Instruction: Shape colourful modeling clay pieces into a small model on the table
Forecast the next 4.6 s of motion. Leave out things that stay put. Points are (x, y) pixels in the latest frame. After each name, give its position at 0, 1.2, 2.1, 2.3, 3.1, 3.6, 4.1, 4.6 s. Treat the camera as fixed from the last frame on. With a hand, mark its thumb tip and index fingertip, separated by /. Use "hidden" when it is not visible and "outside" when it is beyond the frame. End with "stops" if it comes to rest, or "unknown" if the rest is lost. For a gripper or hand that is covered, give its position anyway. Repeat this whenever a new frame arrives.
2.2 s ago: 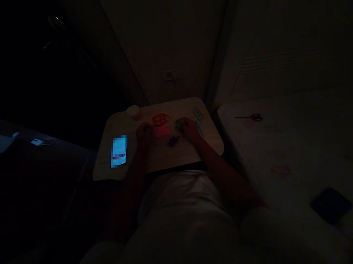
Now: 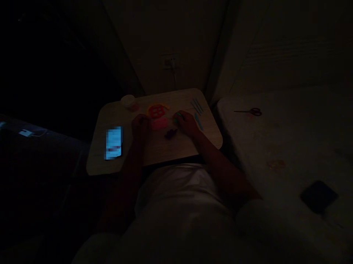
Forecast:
right hand: (175, 114)/(173, 119) (175, 112)/(175, 119) (174, 114)/(172, 114) (175, 114)/(175, 111) (175, 113)/(175, 118) (174, 114)/(173, 118) stops

